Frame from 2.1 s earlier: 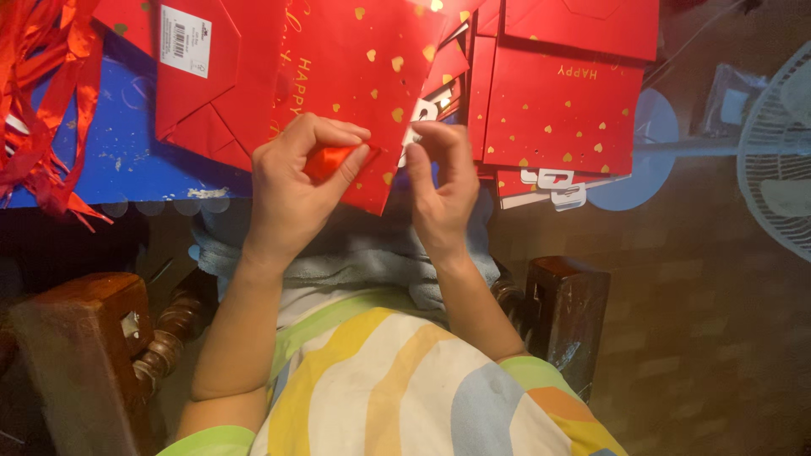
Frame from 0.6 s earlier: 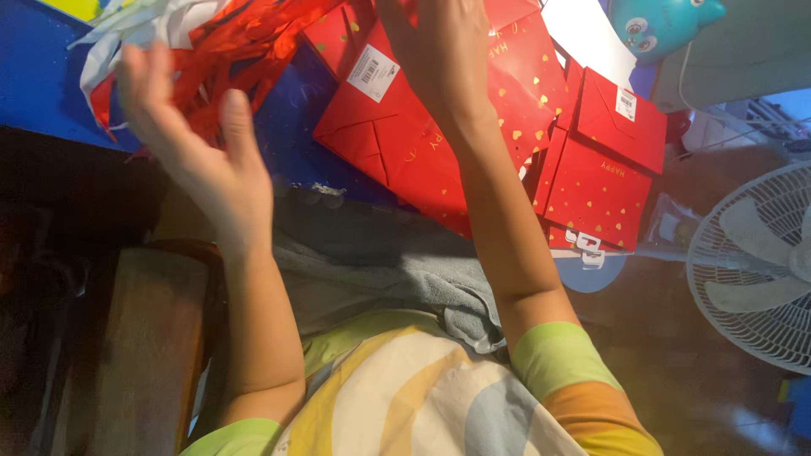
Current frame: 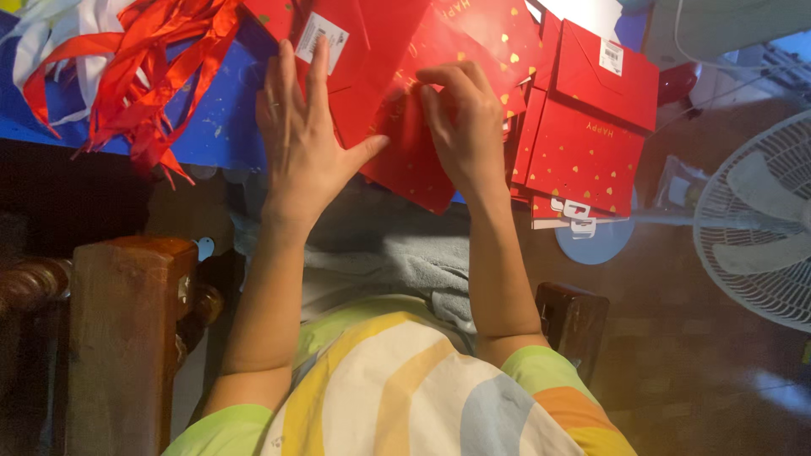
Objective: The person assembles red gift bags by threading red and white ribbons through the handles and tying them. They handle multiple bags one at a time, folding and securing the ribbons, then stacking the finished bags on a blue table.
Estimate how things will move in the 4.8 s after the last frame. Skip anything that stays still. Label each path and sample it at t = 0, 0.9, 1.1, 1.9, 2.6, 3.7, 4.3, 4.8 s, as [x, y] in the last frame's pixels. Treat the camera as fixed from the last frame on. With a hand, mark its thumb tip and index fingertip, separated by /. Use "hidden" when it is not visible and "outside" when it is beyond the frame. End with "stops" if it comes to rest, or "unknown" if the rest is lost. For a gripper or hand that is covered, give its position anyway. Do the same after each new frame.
red gift bag with gold hearts: [412, 89] [408, 125] [408, 125] [408, 125] [417, 118] [544, 170] [525, 128] [533, 177]
left hand: [380, 143]/[316, 41] [420, 155]/[416, 114] [470, 236]/[482, 222] [465, 253]/[468, 234] [483, 206]/[481, 129] [573, 136]/[580, 123] outside [575, 116]/[566, 112]
right hand: [427, 87]/[423, 78] [497, 192]/[487, 176] [517, 235]/[494, 219] [495, 234]/[466, 219] [515, 236]/[494, 240] [507, 221]/[512, 212] [469, 192]/[471, 182] [454, 185]/[450, 177]

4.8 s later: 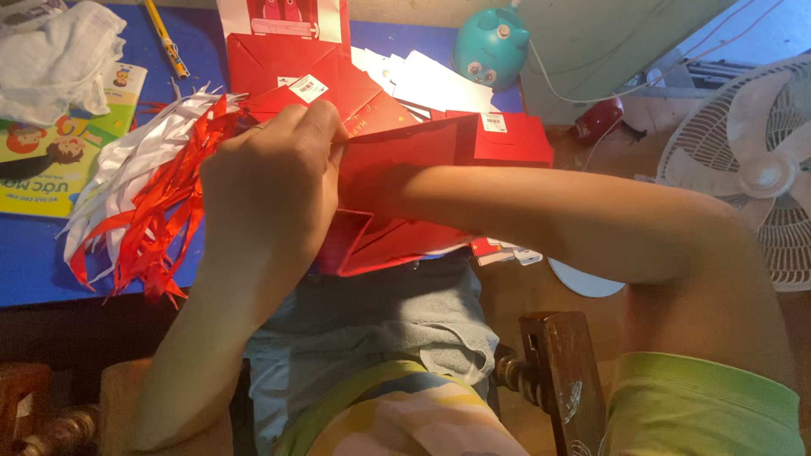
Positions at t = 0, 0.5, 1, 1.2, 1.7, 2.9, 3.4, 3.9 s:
red gift bag with gold hearts: [399, 196] [389, 196] [352, 179] [324, 168] [358, 123] [362, 154] [359, 160] [489, 166]
white cardboard insert: hidden hidden hidden [422, 94] [458, 87] [459, 93] [459, 93] hidden
left hand: [338, 139]/[324, 137] [317, 130]/[303, 131] [243, 114]/[243, 104] [234, 135]/[234, 125] [346, 178]/[346, 176] [315, 157]/[294, 127] [319, 180]/[308, 153] [398, 184]/[397, 168]
right hand: [364, 225]/[366, 223] [379, 213]/[373, 212] [461, 177]/[449, 166] [568, 93]/[559, 102] [472, 91]/[463, 94] [428, 120]/[431, 98] [426, 175]/[430, 143] [551, 173]/[553, 160]

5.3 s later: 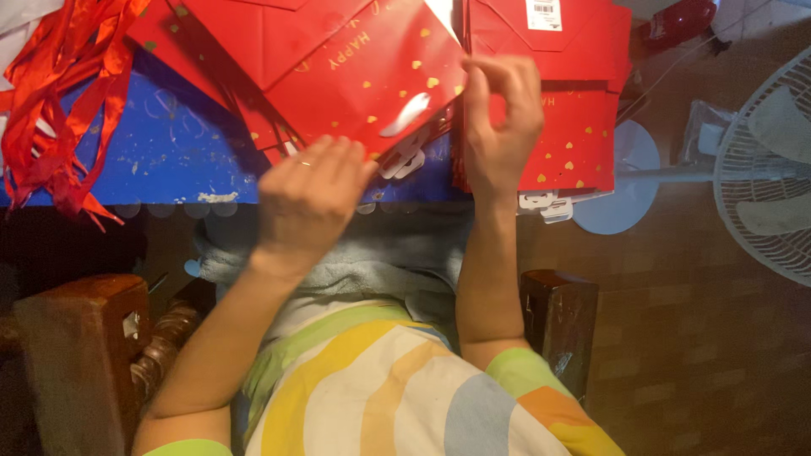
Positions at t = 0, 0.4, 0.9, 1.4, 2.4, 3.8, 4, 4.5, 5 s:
red gift bag with gold hearts: [345, 61] [323, 59] [312, 42] [307, 52] outside stops
left hand: [366, 163]/[353, 147] [370, 176]/[368, 154] [360, 117]/[334, 56] [354, 123]/[337, 72] [314, 258]/[305, 259] outside outside [28, 216]/outside [80, 201]/[30, 181]
right hand: [470, 72]/[463, 65] [370, 11]/[373, 14] [341, 18]/[359, 32] [337, 30]/[347, 31] [343, 205]/[313, 193] [138, 174]/[104, 149] [104, 188]/[75, 163] [121, 216]/[96, 174] [125, 217]/[96, 174]

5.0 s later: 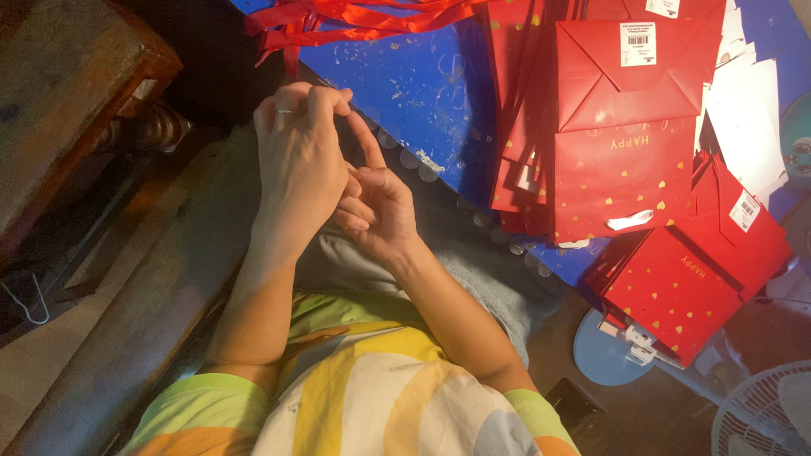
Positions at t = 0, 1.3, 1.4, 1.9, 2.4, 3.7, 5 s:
red gift bag with gold hearts: [627, 130] [611, 188] [615, 190] [606, 216] [604, 217] [613, 229] [603, 228]
white ribbon: [630, 220] [630, 220] [630, 220] [630, 220] [592, 266] [589, 291] [568, 274]
left hand: [341, 135]/[339, 105] [593, 285]/[618, 249] [596, 284]/[625, 243] [572, 290]/[580, 261] [603, 275]/[594, 268] [621, 310]/[617, 295] [615, 290]/[612, 282]
right hand: [364, 172]/[352, 115] [602, 318]/[595, 300] [613, 323]/[608, 305] [634, 326]/[627, 305] [615, 313]/[621, 290] [614, 315]/[616, 298] [597, 297]/[604, 294]

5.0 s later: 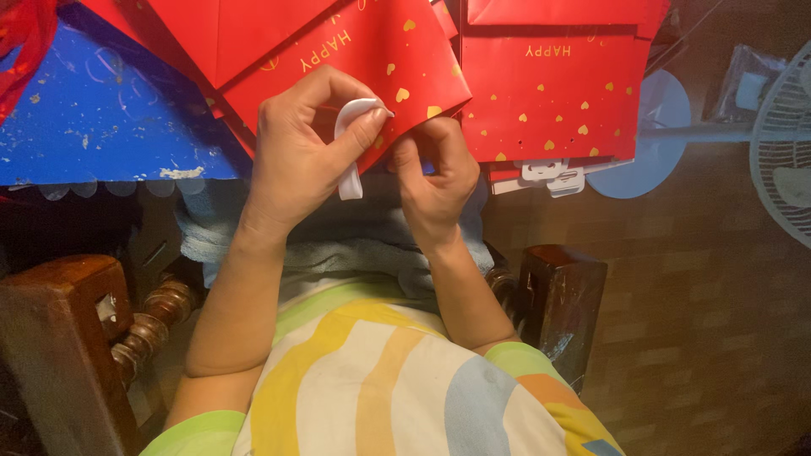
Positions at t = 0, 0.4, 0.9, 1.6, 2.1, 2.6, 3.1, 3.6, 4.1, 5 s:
red gift bag with gold hearts: [332, 53] [334, 50] [352, 57] [347, 63] [345, 64] [351, 65] [349, 65] [346, 62] stops
white ribbon: [348, 133] [353, 136] [323, 110] [319, 86] [308, 90] [312, 66] [281, 67] [264, 90] [262, 81] [242, 98]
left hand: [380, 114]/[372, 108] [379, 117]/[375, 114] [353, 87]/[334, 79] [381, 159]/[365, 141] [371, 149]/[355, 135] [376, 163]/[355, 123] [367, 163]/[349, 136] [369, 152]/[357, 131] [355, 129]/[342, 119] [356, 132]/[350, 124]
right hand: [399, 132]/[406, 123] [413, 123]/[411, 116] [447, 116]/[422, 107] [415, 138]/[408, 115] [389, 150]/[400, 161] [391, 146]/[401, 158] [392, 147]/[400, 157] [391, 144]/[401, 157] [395, 146]/[392, 131] [379, 148]/[382, 147]

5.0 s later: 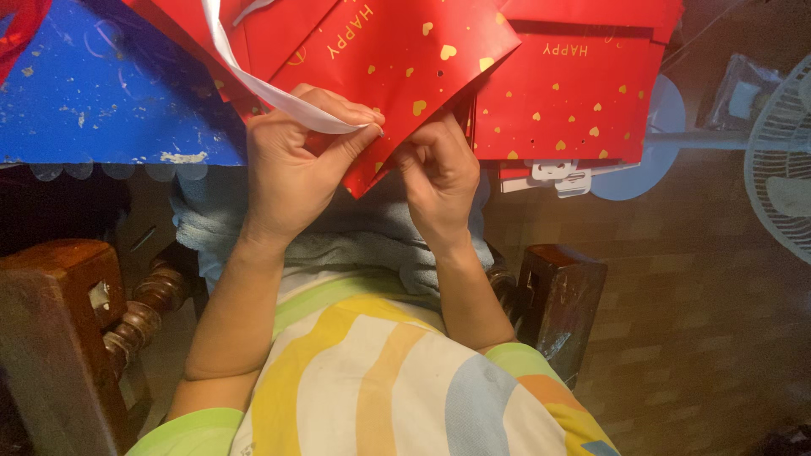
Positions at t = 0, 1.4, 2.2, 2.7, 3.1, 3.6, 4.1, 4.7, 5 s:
red gift bag with gold hearts: [367, 53] [222, 36] [197, 23] [185, 17] [302, 49] [317, 100] [269, 56] [301, 51] [308, 52]
white ribbon: [260, 86] [291, 51] outside outside stops
white ribbon: hidden hidden hidden hidden hidden hidden [355, 180] [384, 153] [388, 151]
left hand: [375, 127]/[371, 118] [229, 204]/[233, 212] outside outside [200, 143]/[189, 125] [312, 199]/[299, 163] [325, 175]/[327, 159] [397, 159]/[379, 149] [390, 155]/[371, 155]
right hand: [395, 143]/[398, 143] [250, 97]/[199, 110] unknown

